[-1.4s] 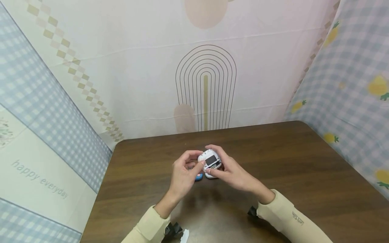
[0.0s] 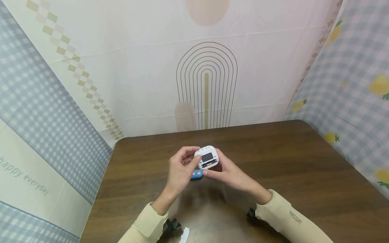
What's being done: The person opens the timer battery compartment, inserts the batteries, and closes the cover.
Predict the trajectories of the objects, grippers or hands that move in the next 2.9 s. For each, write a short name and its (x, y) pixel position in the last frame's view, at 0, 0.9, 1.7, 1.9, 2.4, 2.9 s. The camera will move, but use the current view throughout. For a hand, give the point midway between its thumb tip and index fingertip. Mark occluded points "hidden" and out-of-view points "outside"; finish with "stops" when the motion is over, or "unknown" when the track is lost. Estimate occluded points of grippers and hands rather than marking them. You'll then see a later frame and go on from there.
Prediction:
right hand: (204, 162) (193, 192) (191, 223) (191, 228) (191, 232) (192, 233)

